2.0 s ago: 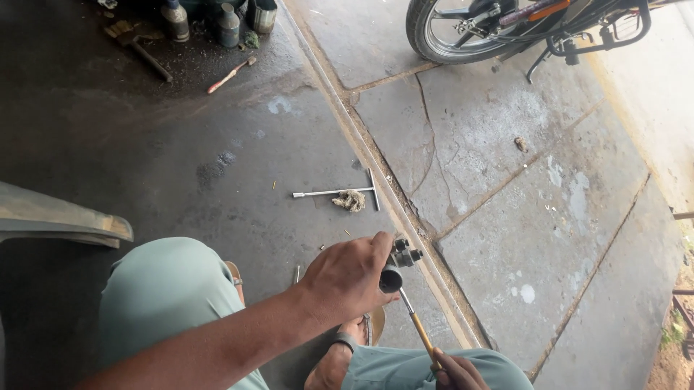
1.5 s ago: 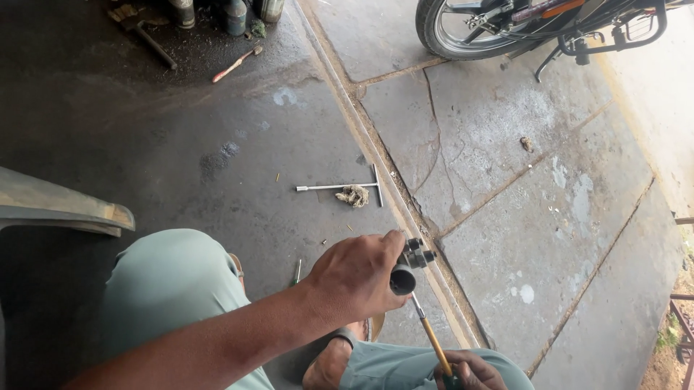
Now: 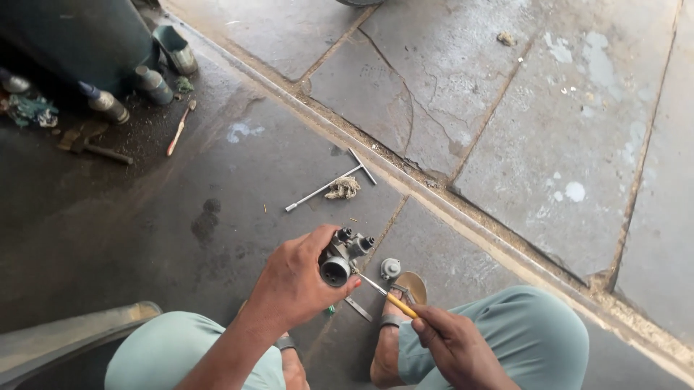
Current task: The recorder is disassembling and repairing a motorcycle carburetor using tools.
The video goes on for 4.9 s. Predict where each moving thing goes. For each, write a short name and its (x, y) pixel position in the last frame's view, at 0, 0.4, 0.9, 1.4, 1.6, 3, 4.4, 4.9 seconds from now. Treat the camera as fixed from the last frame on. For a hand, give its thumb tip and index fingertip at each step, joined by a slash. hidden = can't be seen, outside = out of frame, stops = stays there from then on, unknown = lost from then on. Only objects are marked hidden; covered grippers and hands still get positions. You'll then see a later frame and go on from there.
metal carburetor body: (343, 257) (345, 256) (298, 209) (300, 218) (303, 220) (307, 221) hidden hidden
long yellow screwdriver with green handle: (406, 309) (403, 314) (474, 250) (420, 262) (407, 271) (410, 270) hidden hidden
left hand: (359, 284)/(342, 232) (367, 283)/(346, 239) (331, 227)/(310, 206) (328, 238)/(308, 204) stops
right hand: (416, 325)/(407, 321) (411, 323)/(397, 329) (494, 282)/(474, 259) (472, 292)/(467, 278) (463, 298)/(458, 283) (476, 292)/(465, 282) unknown

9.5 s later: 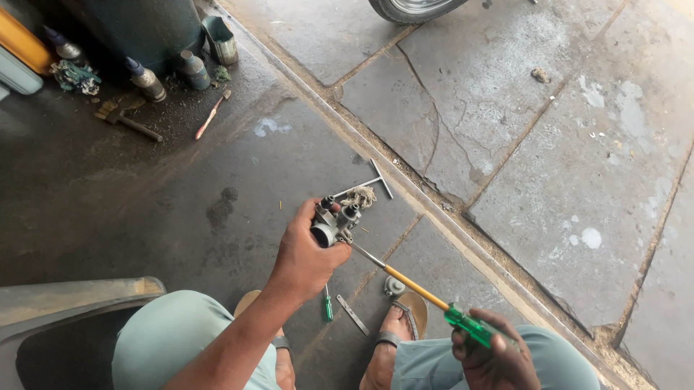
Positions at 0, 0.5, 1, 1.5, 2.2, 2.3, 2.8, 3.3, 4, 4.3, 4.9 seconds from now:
metal carburetor body: (333, 222) (328, 220) (331, 223) (330, 222) (334, 223) (338, 226) (339, 225) (344, 229) (350, 232) (348, 227) (338, 220)
long yellow screwdriver with green handle: (428, 297) (415, 296) (417, 298) (416, 298) (413, 307) (412, 307) (411, 309) (407, 318) (400, 319) (415, 301) (436, 302)
left hand: (345, 248)/(335, 211) (340, 244)/(326, 207) (341, 246)/(328, 208) (340, 247)/(327, 209) (342, 248)/(328, 210) (344, 250)/(330, 212) (344, 252)/(330, 213) (351, 255)/(336, 216) (359, 260)/(346, 223) (361, 254)/(352, 222) (334, 210)/(343, 208)
right hand: (480, 341)/(463, 317) (462, 332)/(449, 314) (475, 322)/(449, 320) (464, 328)/(452, 319) (456, 324)/(442, 323) (452, 325)/(442, 323) (435, 337)/(439, 323) (434, 332)/(422, 323) (409, 349)/(414, 319) (419, 333)/(425, 314) (411, 313)/(414, 290)

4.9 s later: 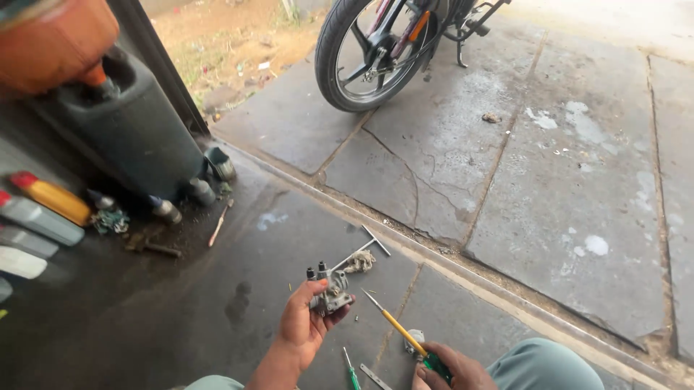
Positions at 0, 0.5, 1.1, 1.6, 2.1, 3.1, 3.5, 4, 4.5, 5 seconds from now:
metal carburetor body: (330, 291) (320, 283) (302, 284) (310, 291) outside (341, 335) (344, 324) (318, 295) (368, 327) (361, 322)
long yellow screwdriver with green handle: (412, 341) (416, 355) (447, 348) (414, 284) (420, 315) outside stops
grey carburetor float bowl: (414, 340) (414, 340) (414, 340) (414, 340) (414, 340) (411, 337) (405, 333) (398, 277) (411, 320) (433, 299)
left hand: (323, 283)/(333, 281) (307, 265)/(327, 275) (278, 269)/(305, 274) (280, 281)/(327, 282) (307, 389)/(303, 388) (336, 326)/(337, 331) (344, 310)/(337, 305) (292, 295)/(318, 279) (360, 303)/(368, 316) (350, 295)/(367, 312)
right hand: (422, 367)/(423, 344) (429, 380)/(423, 349) (449, 351)/(450, 336) (406, 281)/(407, 287) (413, 325)/(422, 322) (399, 344)/(412, 330) (402, 340)/(418, 330) (397, 298)/(399, 267) (410, 349)/(417, 298) (449, 324)/(423, 292)

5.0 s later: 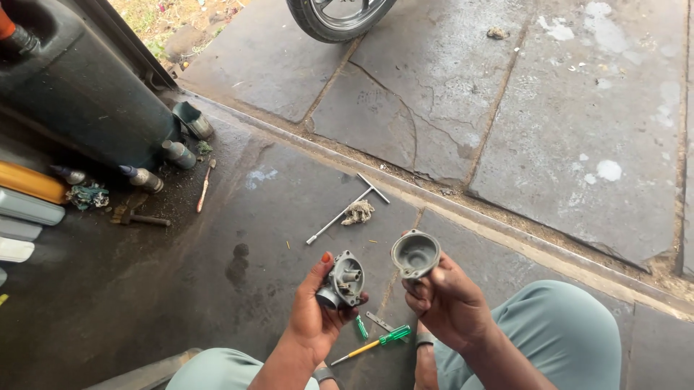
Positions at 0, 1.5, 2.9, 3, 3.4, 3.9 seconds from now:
metal carburetor body: (343, 282) (346, 279) (350, 282) (351, 296) (356, 297) (363, 279)
grey carburetor float bowl: (415, 255) (388, 277) (376, 283) (367, 283) (374, 289) (384, 290)
left hand: (327, 256)/(350, 270) (337, 266)/(339, 260) (365, 293)/(352, 254) (353, 290)/(354, 257) (348, 285)/(363, 263) (357, 281)/(363, 254)
right hand: (436, 278)/(408, 243) (405, 274)/(391, 259) (379, 310)/(387, 261) (385, 308)/(386, 260) (353, 334)/(381, 258) (363, 317)/(389, 258)

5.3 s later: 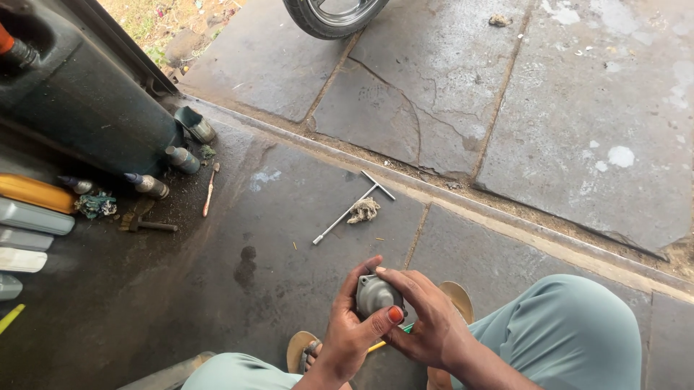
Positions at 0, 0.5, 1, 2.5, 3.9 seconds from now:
metal carburetor body: (364, 303) (360, 307) (367, 308) (288, 292) hidden
grey carburetor float bowl: (381, 299) (363, 286) (368, 290) (283, 273) hidden
left hand: (393, 312)/(380, 262) (361, 283)/(363, 255) (365, 294)/(366, 260) (273, 268)/(277, 245) unknown
right hand: (377, 328)/(382, 268) (387, 309)/(382, 260) (397, 292)/(382, 272) (424, 277)/(422, 267) (362, 277)/(361, 272)

